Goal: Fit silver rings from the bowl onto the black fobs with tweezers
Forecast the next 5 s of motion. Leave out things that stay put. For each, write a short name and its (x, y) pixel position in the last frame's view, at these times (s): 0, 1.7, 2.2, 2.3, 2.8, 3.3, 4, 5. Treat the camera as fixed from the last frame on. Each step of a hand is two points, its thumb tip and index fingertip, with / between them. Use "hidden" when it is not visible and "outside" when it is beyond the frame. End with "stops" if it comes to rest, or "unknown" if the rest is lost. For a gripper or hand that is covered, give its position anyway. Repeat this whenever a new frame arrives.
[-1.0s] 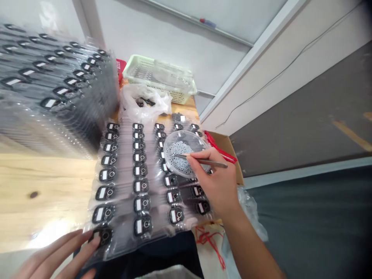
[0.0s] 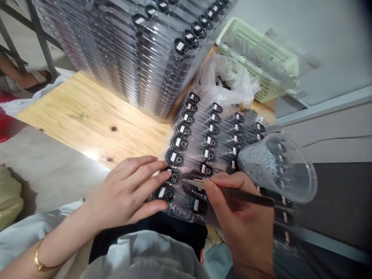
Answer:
metal tweezers: (228, 192) (354, 198) (331, 192) (329, 191) outside (276, 253) (247, 194) (220, 177)
right hand: (205, 181)/(210, 186) (322, 183)/(315, 182) (305, 181)/(302, 181) (306, 180)/(301, 180) (311, 238)/(329, 248) (247, 231)/(244, 235) (224, 181)/(223, 187) (201, 168)/(198, 172)

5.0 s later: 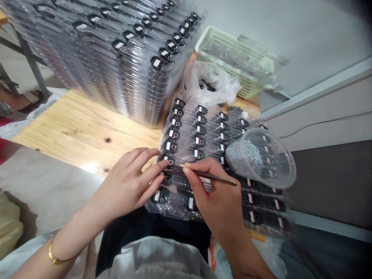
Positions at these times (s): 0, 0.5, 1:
metal tweezers: (205, 174) (212, 176) (340, 184)
right hand: (188, 168)/(185, 172) (195, 171)/(193, 173) (308, 170)/(307, 169)

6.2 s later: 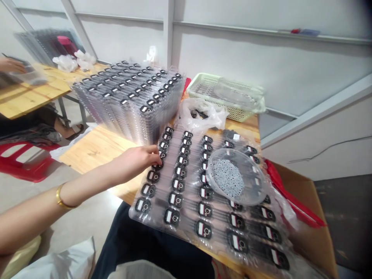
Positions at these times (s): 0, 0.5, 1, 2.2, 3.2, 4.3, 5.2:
metal tweezers: hidden hidden (180, 166) (178, 163) (178, 163) (298, 188) (288, 190)
left hand: (158, 162)/(159, 167) (146, 159)/(151, 156) (146, 168)/(156, 160) (150, 171)/(160, 162) (150, 171)/(159, 162) (133, 166)/(142, 156) (133, 165)/(144, 157)

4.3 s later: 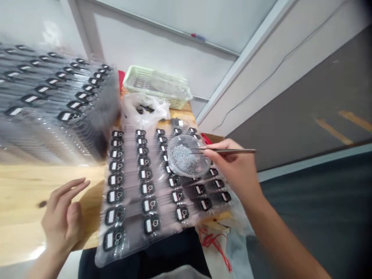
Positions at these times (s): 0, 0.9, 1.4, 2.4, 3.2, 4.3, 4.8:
metal tweezers: (224, 151) (221, 156) (138, 163) (136, 164) (220, 178) (258, 150) (226, 145)
left hand: (78, 201)/(88, 182) (78, 201)/(91, 183) (103, 196)/(113, 185) (108, 201)/(116, 184) (86, 200)/(104, 187) (96, 203)/(121, 185) (91, 207)/(116, 189)
right hand: (205, 149)/(206, 149) (197, 154)/(198, 158) (123, 165)/(129, 173) (122, 168)/(128, 173) (211, 170)/(203, 163) (244, 144)/(231, 137) (209, 142)/(203, 134)

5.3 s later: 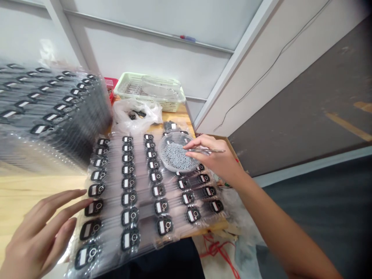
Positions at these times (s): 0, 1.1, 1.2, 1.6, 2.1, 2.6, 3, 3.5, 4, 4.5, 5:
metal tweezers: (203, 150) (218, 153) (212, 168) (156, 175) (155, 172) (154, 171) (153, 172) (155, 177) (204, 150) (202, 150) (183, 210)
left hand: (71, 218)/(90, 197) (78, 212)/(94, 201) (89, 209)/(103, 198) (118, 197)/(126, 187) (122, 195)/(128, 187) (122, 196)/(127, 188) (123, 195)/(127, 188) (125, 195)/(128, 189) (123, 196)/(131, 187) (117, 200)/(129, 189) (113, 211)/(123, 199)
right hand: (186, 152)/(185, 151) (192, 154)/(195, 157) (184, 165)/(188, 170) (137, 176)/(145, 180) (138, 174)/(144, 177) (140, 174)/(143, 177) (138, 176)/(142, 178) (137, 180)/(144, 185) (189, 151)/(192, 154) (187, 151)/(191, 154) (159, 203)/(159, 210)

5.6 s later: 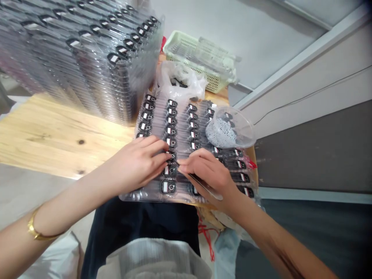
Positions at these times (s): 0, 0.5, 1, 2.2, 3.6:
metal tweezers: (199, 181) (197, 180) (204, 171) (205, 162) (295, 130)
right hand: (186, 172)/(182, 177) (185, 171)/(182, 179) (186, 166)/(187, 170) (183, 161)/(186, 164) (258, 123)/(261, 127)

